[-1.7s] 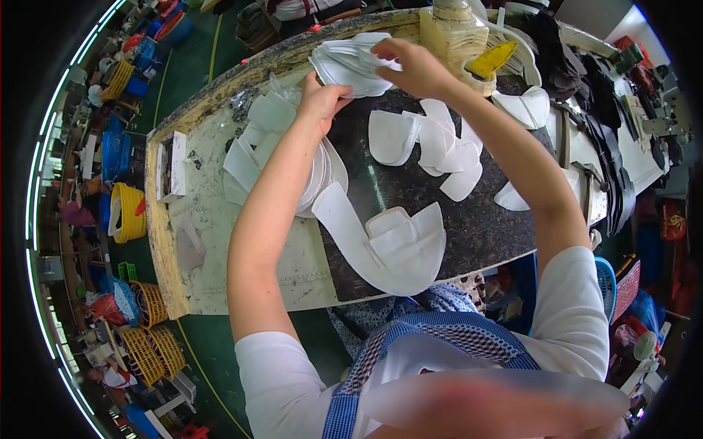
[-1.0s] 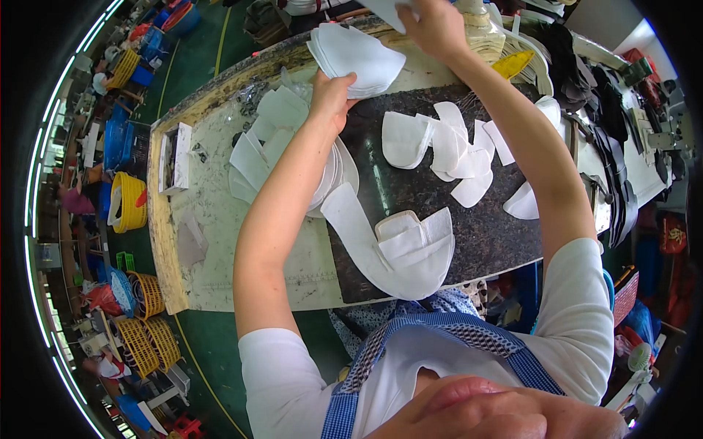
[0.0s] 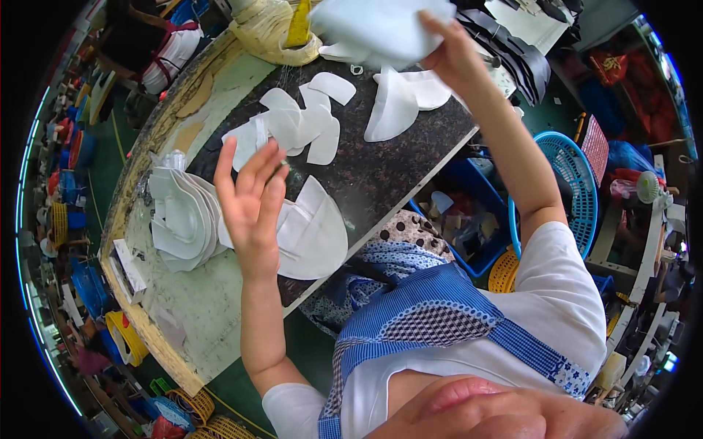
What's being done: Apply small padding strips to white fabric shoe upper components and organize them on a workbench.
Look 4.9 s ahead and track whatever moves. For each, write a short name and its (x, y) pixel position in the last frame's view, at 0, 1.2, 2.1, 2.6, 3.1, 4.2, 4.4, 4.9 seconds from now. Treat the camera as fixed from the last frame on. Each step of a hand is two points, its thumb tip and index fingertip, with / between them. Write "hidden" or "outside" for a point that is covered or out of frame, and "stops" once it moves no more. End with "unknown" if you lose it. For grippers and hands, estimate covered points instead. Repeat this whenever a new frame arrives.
stack of white lining pieces: (379, 27) (428, 41) stops
white tabbed lining piece: hidden (259, 229) (322, 225) (386, 309) (327, 277) (322, 243) stops
left hand: (279, 181)/(244, 140) (279, 223)/(272, 211) (332, 249)/(312, 250) (365, 300)/(365, 297) (321, 272)/(288, 230) (293, 264)/(260, 252) stops
right hand: (420, 19)/(410, 15) (264, 202)/(238, 193) (322, 179)/(319, 187) (467, 193)/(464, 186) (332, 266)/(311, 251) (337, 216)/(325, 176) (337, 218)/(324, 174) (341, 217)/(317, 180)

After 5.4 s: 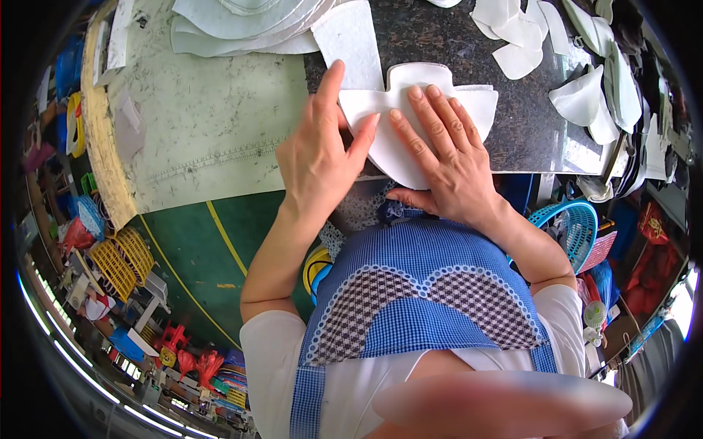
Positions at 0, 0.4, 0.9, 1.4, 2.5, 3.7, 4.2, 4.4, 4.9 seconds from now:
white tabbed lining piece: (415, 126) (415, 124) (417, 108) (404, 122) (415, 120) hidden hidden hidden hidden
white fabric shoe upper: outside outside outside outside outside (511, 207) stops
small white rounded pad: hidden hidden hidden outside outside (439, 54) (496, 99) (491, 82) (469, 89)
left hand: (363, 117)/(337, 68) (372, 166)/(398, 120) (387, 177)/(397, 117) (355, 127)/(354, 108) (328, 42)/(327, 12) (428, 107)/(437, 72) (488, 142)/(489, 123) (496, 110)/(492, 105) (480, 113)/(469, 113)
right hand: (392, 200)/(394, 112) (425, 197)/(415, 127) (455, 151)/(461, 139) (394, 148)/(405, 71) outside (468, 111)/(475, 97) (526, 96)/(502, 74) (508, 119)/(493, 74) (488, 124)/(478, 90)

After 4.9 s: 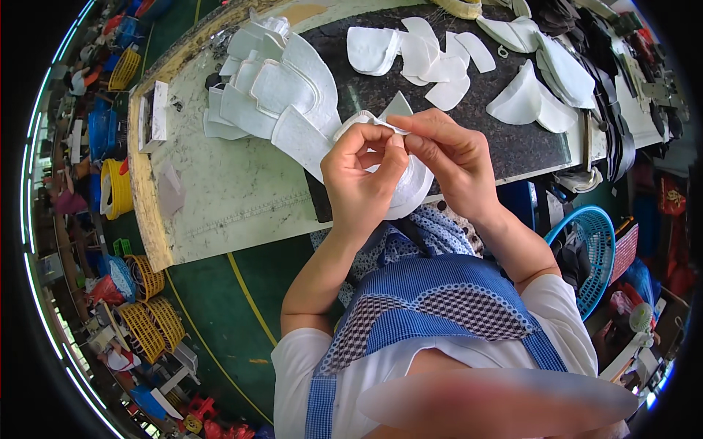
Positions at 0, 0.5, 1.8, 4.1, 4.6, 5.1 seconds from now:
small white rounded pad: (387, 125) (462, 242) (379, 156) stops
white tabbed lining piece: hidden hidden hidden (566, 67) (599, 56) (323, 110)
left hand: (403, 140)/(398, 143) (442, 260)/(447, 251) (371, 160)/(360, 145) (404, 246)/(405, 190) (378, 211)/(362, 168) (377, 119)/(376, 115)
right hand: (411, 145)/(394, 124) (468, 210)/(461, 209) (403, 176)/(409, 190) (557, 85)/(564, 79) (604, 60)/(604, 46) (391, 116)/(368, 94)

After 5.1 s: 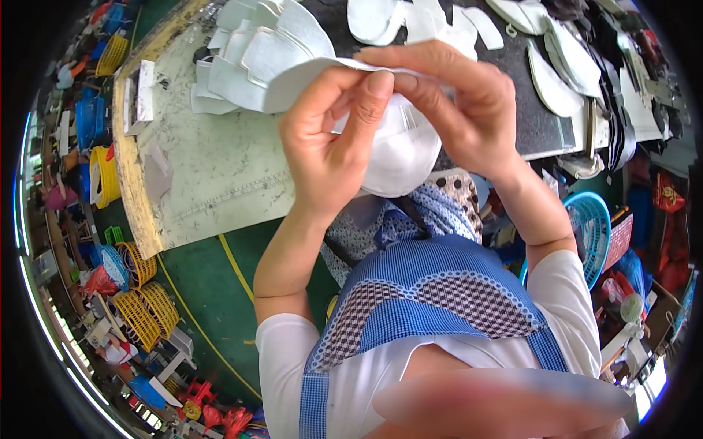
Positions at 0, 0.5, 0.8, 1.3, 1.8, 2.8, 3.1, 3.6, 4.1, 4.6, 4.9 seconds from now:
white tabbed lining piece: (324, 75) (338, 47) (420, 90) (518, 160) (488, 203) (405, 189) (392, 157) (393, 156) (387, 150) (394, 151) (387, 143)
left hand: (386, 85)/(384, 82) (380, 60)/(389, 71) (439, 141)/(437, 132) (495, 220)/(501, 213) (508, 198)/(523, 191) (374, 211)/(360, 176) (355, 169)/(332, 145) (362, 169)/(319, 133) (359, 166)/(309, 130) (322, 148)/(301, 117) (379, 199)/(371, 148)
right hand: (400, 83)/(376, 58) (404, 79)/(382, 46) (455, 64)/(444, 65) (537, 128)/(530, 127) (569, 186)/(531, 154) (449, 190)/(447, 157) (436, 154)/(439, 122) (434, 145)/(446, 103) (407, 191)/(399, 144) (395, 218)/(379, 168) (391, 196)/(374, 139)

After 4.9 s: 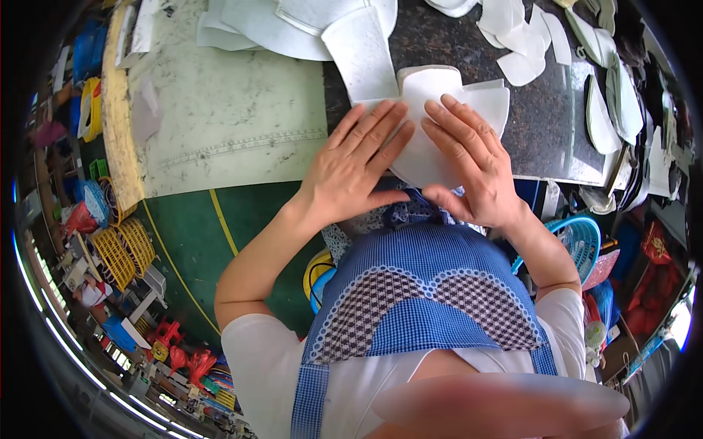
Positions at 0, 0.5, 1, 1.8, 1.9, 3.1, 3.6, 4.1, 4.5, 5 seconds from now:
white fabric shoe upper: (310, 13) outside (423, 116) (435, 131) stops
small white rounded pad: hidden outside outside outside outside (456, 34) (510, 219) (441, 168) (426, 124) (425, 109)
left hand: (404, 184)/(411, 129) outside (390, 173)/(407, 144) (476, 38)/(460, 5) (484, 8)/outside (468, 60)/(471, 65) (484, 224)/(502, 221) (428, 153)/(419, 142) (415, 108)/(405, 100) (427, 192)/(454, 129)
right hand: (422, 188)/(421, 123) (407, 165)/(398, 110) (532, 74)/(538, 68) outside outside (487, 73)/(480, 43) (506, 176)/(498, 173) (483, 197)/(469, 194) (449, 146)/(450, 162) (449, 153)/(466, 168)

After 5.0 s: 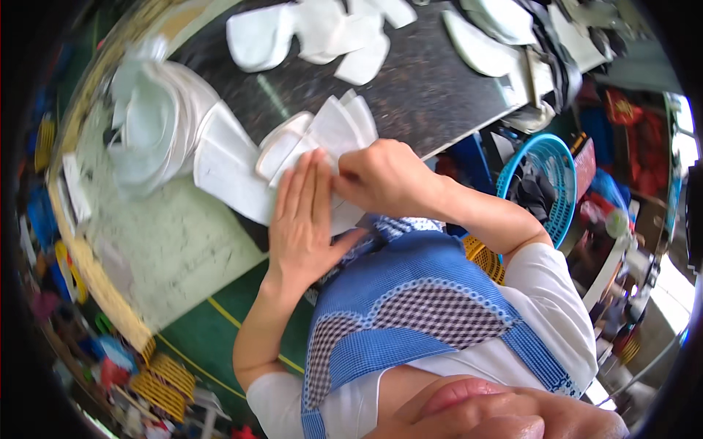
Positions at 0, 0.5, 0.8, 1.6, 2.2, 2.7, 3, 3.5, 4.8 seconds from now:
white half-moon fabric piece: (479, 46) (470, 43) (467, 42) (392, 73) (371, 85) (361, 96) (283, 108) (284, 115) (364, 134)
white half-moon fabric piece: hidden hidden hidden hidden hidden (406, 71) (479, 53) stops
left hand: (348, 223)/(328, 162) (349, 235)/(326, 164) (350, 229)/(329, 170) (422, 118)/(402, 120) (382, 119)/(374, 122) (338, 138)/(332, 148) (276, 149)/(280, 157) (332, 161)/(321, 162) (340, 175)/(324, 176)
right hand: (343, 181)/(368, 182) (478, 65)/(483, 58) (475, 64)/(478, 59) (437, 114)/(419, 102) (402, 122)/(391, 113) (437, 75)/(426, 72) (502, 54)/(510, 35) (355, 153)/(347, 141) (443, 66)/(433, 71)

